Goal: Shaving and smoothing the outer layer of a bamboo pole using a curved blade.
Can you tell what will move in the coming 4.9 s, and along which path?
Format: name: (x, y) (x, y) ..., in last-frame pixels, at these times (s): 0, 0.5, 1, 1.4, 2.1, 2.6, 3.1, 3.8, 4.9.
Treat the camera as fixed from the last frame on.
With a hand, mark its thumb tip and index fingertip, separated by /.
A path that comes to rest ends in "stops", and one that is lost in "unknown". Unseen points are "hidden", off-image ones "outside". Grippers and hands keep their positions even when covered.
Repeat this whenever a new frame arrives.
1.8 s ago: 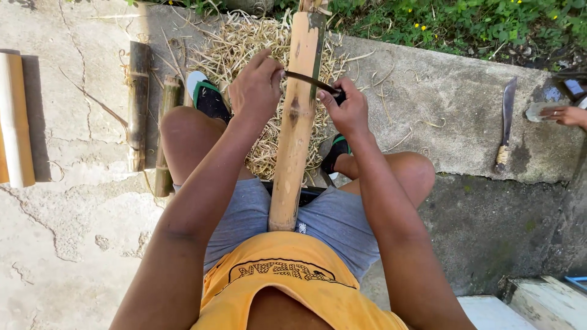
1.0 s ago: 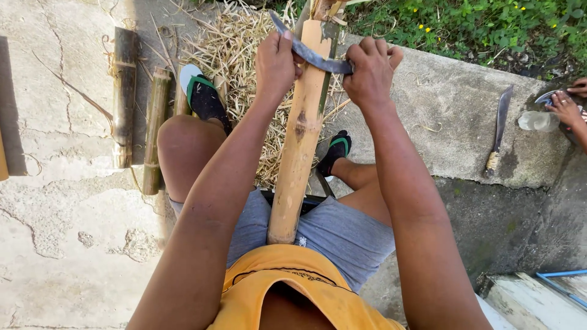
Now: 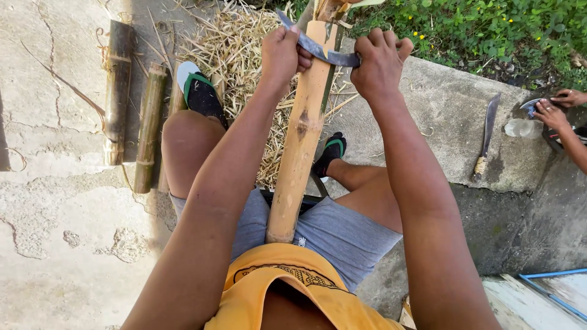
curved knife with black handle: (323, 55) (320, 77) (321, 26) (329, 74) (348, 32) (338, 113) (399, 125) (346, 113) (335, 43)
left hand: (292, 28)/(304, 45) (292, 56)/(300, 71) (291, 3)/(299, 20) (307, 50)/(292, 57) (328, 16)/(326, 18) (318, 105)/(315, 108) (325, 163)/(294, 136) (322, 170)/(295, 129) (309, 35)/(304, 35)
right hand: (362, 56)/(358, 53) (360, 79)/(357, 75) (368, 31)/(360, 28) (337, 96)/(346, 86) (360, 44)/(354, 64) (347, 122)/(338, 129) (396, 145)/(372, 156) (364, 131)/(355, 146) (347, 52)/(364, 71)

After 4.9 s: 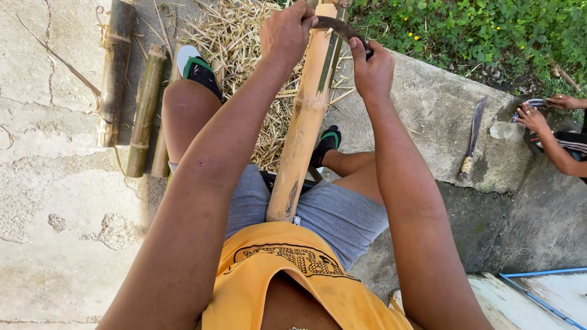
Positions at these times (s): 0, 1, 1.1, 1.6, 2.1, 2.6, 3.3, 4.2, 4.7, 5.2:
curved knife with black handle: (339, 27) (327, 69) (332, 68) (327, 45) (335, 17) (335, 12) (351, 4) (324, 129) (357, 16) (345, 51)
left hand: (316, 17)/(311, 17) (312, 44)/(305, 41) (307, 33)/(298, 37) (298, 16)/(304, 34) outside/(314, 1) outside outside (297, 128)/(290, 130) outside/(329, 1) (323, 38)/(315, 40)
right hand: (351, 36)/(364, 59) (364, 82)/(359, 71) (370, 74)/(363, 67) (368, 46)/(361, 43) (369, 23)/(364, 21) (372, 17)/(366, 11) (371, 12)/(362, 37) (335, 133)/(339, 148) (373, 27)/(364, 49) (357, 64)/(350, 79)

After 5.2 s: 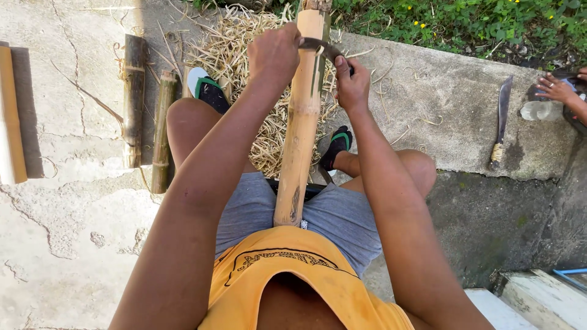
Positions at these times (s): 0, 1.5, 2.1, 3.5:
curved knife with black handle: (325, 48) (311, 125) (320, 29) (303, 78)
left hand: (299, 38)/(293, 41) (284, 124)/(277, 126) (291, 18)/(286, 20) (273, 42)/(278, 59)
right hand: (339, 58)/(337, 74) (323, 129)/(329, 140) (333, 38)/(342, 59) (330, 87)/(327, 79)

